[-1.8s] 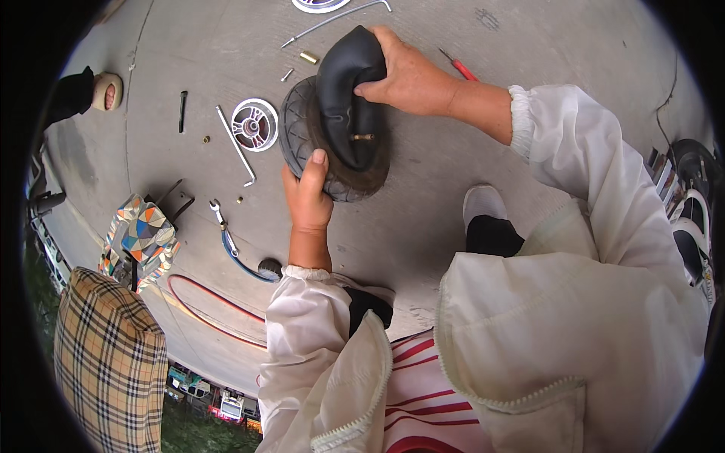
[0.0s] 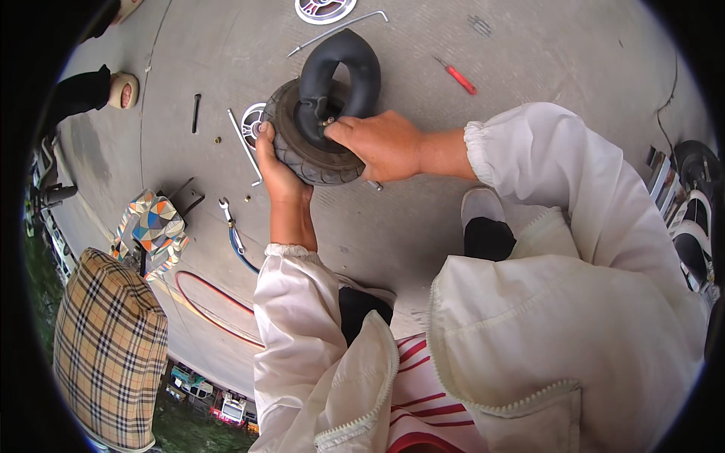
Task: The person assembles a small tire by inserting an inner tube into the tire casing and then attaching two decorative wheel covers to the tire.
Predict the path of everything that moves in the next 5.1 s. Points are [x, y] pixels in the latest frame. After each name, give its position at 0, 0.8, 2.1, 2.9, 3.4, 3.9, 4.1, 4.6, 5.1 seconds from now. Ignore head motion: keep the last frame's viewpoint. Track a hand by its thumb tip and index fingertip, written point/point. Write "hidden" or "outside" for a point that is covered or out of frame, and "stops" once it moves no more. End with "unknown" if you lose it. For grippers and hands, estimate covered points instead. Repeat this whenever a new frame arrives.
small black tire casing: [314, 133] [322, 143] [311, 166] [296, 161] [266, 181] [267, 173] [266, 168] [277, 173] [278, 190]
black rubber inner tube: [338, 79] [316, 131] [277, 178] [261, 174] [225, 183] [226, 177] [226, 177] [232, 179] [280, 185]
left hand: [265, 126]/[286, 107] [362, 190]/[330, 160] [316, 188]/[306, 169] [300, 179]/[298, 165] [273, 200]/[270, 174] [271, 188]/[268, 167] [269, 180]/[268, 160] [286, 197]/[269, 173] [284, 226]/[277, 197]
right hand: [365, 165]/[333, 133] [378, 175]/[351, 163] [307, 169]/[311, 162] [275, 136]/[285, 155] [261, 200]/[271, 190] [254, 189]/[271, 186] [254, 182]/[271, 180] [288, 173]/[293, 178] [293, 178]/[307, 170]

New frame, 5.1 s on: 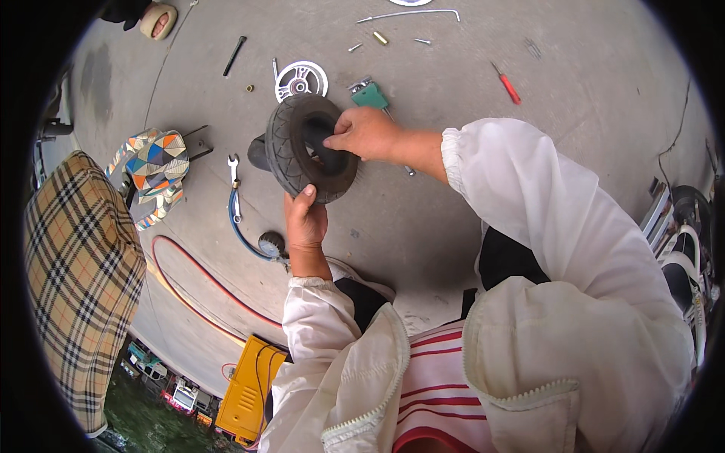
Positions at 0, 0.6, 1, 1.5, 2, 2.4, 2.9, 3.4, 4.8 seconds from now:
small black tire casing: [312, 148] [379, 135] [410, 120] [406, 134] [364, 188] [378, 186] [378, 183] [383, 191] [392, 194]
black rubber inner tube: [314, 145] [337, 138] [410, 118] [419, 116] [380, 178] [381, 175] [373, 166] [386, 171] [381, 192]
left hand: [310, 187]/[305, 158] [334, 151]/[332, 142] [390, 138]/[355, 115] [396, 161]/[356, 139] [363, 216]/[336, 200] [370, 217]/[343, 205] [363, 198]/[328, 189] [370, 195]/[330, 186] [379, 204]/[340, 174]
right hand: [329, 141]/[344, 137] [377, 124]/[376, 122] [436, 112]/[440, 96] [368, 144]/[400, 140] [348, 201]/[357, 189] [378, 201]/[386, 199] [366, 190]/[375, 185] [362, 198]/[375, 200] [401, 191]/[401, 190]

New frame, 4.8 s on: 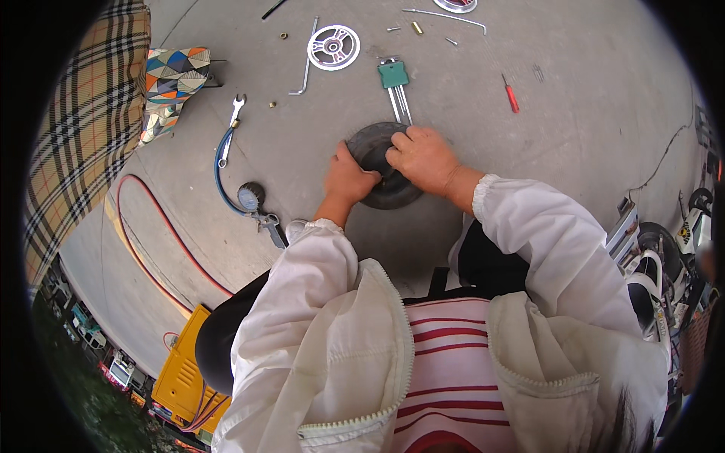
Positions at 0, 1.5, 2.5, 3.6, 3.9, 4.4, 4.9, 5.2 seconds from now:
small black tire casing: [389, 165] [390, 168] [387, 171] [378, 153] stops
black rubber inner tube: [383, 159] [384, 163] [383, 173] [388, 147] stops
left hand: [372, 175]/[340, 140] [366, 175]/[345, 152] [368, 171]/[344, 161] [359, 165]/[331, 154] stops
right hand: [401, 161]/[402, 160] [389, 176]/[382, 160] [377, 150]/[371, 129] [367, 179]/[371, 161] [362, 175]/[365, 162] stops

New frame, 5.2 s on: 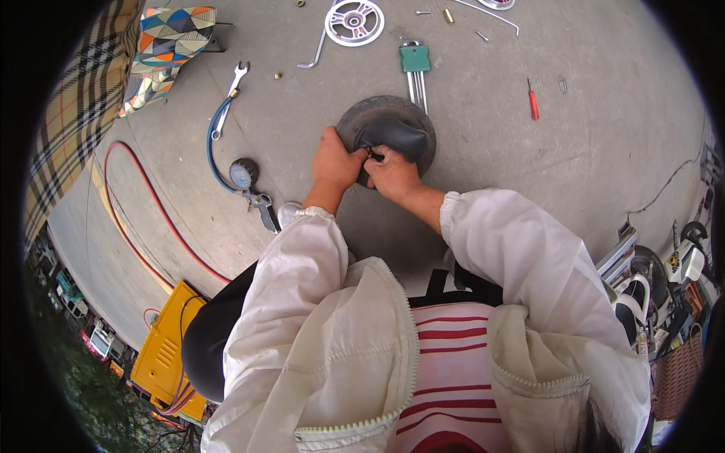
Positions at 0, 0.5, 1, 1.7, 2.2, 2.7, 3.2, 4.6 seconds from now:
small black tire casing: [386, 142] [386, 142] [385, 135] [377, 128] [377, 127] [406, 117] [386, 139] [391, 142]
black rubber inner tube: [397, 137] [396, 137] [394, 136] [387, 125] [385, 124] [404, 110] [388, 140] [406, 148]
left hand: [364, 152]/[335, 136] [364, 150]/[333, 135] [361, 140]/[336, 120] [380, 176]/[383, 144] [365, 159]/[378, 138] [400, 172]/[407, 128] [376, 179]/[382, 169] [396, 128]/[403, 130]
right hand: [368, 161]/[369, 153] [367, 161]/[370, 154] [406, 192]/[399, 169] [430, 159]/[412, 148] [401, 110]/[417, 97] [424, 82]/[427, 88] [426, 120]/[430, 105] [416, 113]/[412, 103]

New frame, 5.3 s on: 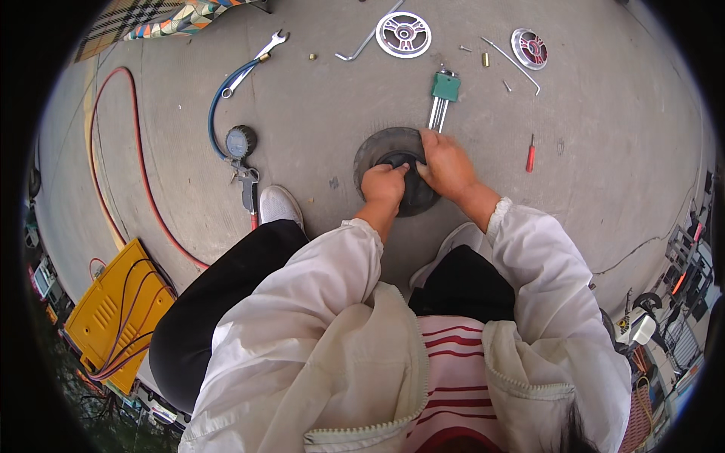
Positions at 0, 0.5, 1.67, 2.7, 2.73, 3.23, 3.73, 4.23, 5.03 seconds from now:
small black tire casing: [398, 171] [398, 174] [404, 99] [346, 123] [344, 123] [344, 122] [342, 160] [345, 150] [341, 151]
black rubber inner tube: [409, 178] [413, 180] [429, 92] [379, 109] [378, 110] [378, 113] [360, 139] [365, 134] [358, 147]
left hand: [406, 164]/[397, 169] [407, 163]/[402, 171] [399, 103]/[378, 81] [333, 70]/[352, 87] [328, 70]/[348, 87] [314, 77]/[340, 92] [316, 101]/[346, 127] [329, 93]/[355, 113] [314, 97]/[342, 119]
right hand: [425, 162]/[425, 135] [428, 168]/[427, 131] [407, 152]/[404, 144] [350, 114]/[342, 125] [350, 115]/[343, 127] [355, 113]/[341, 140] [356, 141]/[343, 155] [353, 140]/[354, 165] [339, 166]/[347, 182]

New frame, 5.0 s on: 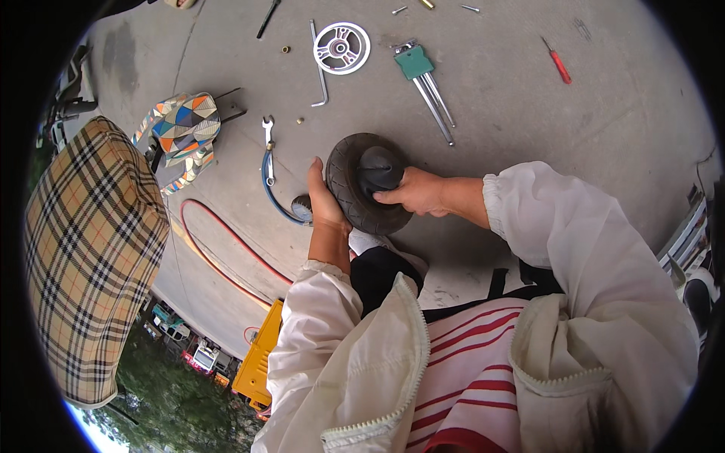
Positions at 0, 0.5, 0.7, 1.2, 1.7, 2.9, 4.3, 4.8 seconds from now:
small black tire casing: [369, 183] [366, 194] [355, 173] [361, 181] stops
black rubber inner tube: [381, 171] [365, 184] [361, 174] [373, 190] [362, 182] [363, 173] [355, 175] [365, 185]
left hand: [316, 160]/[356, 154] [309, 179]/[347, 167] [296, 181]/[333, 161] [312, 160]/[342, 156] [303, 163]/[336, 154] [308, 162]/[341, 153] [300, 166]/[335, 158] [306, 171]/[338, 159]
right hand: [375, 198]/[390, 206] [375, 197]/[370, 199] [369, 204]/[360, 192] [368, 169]/[364, 179] [372, 167]/[362, 129] [358, 184]/[356, 175] [350, 176]/[353, 167] [345, 153]/[345, 163]

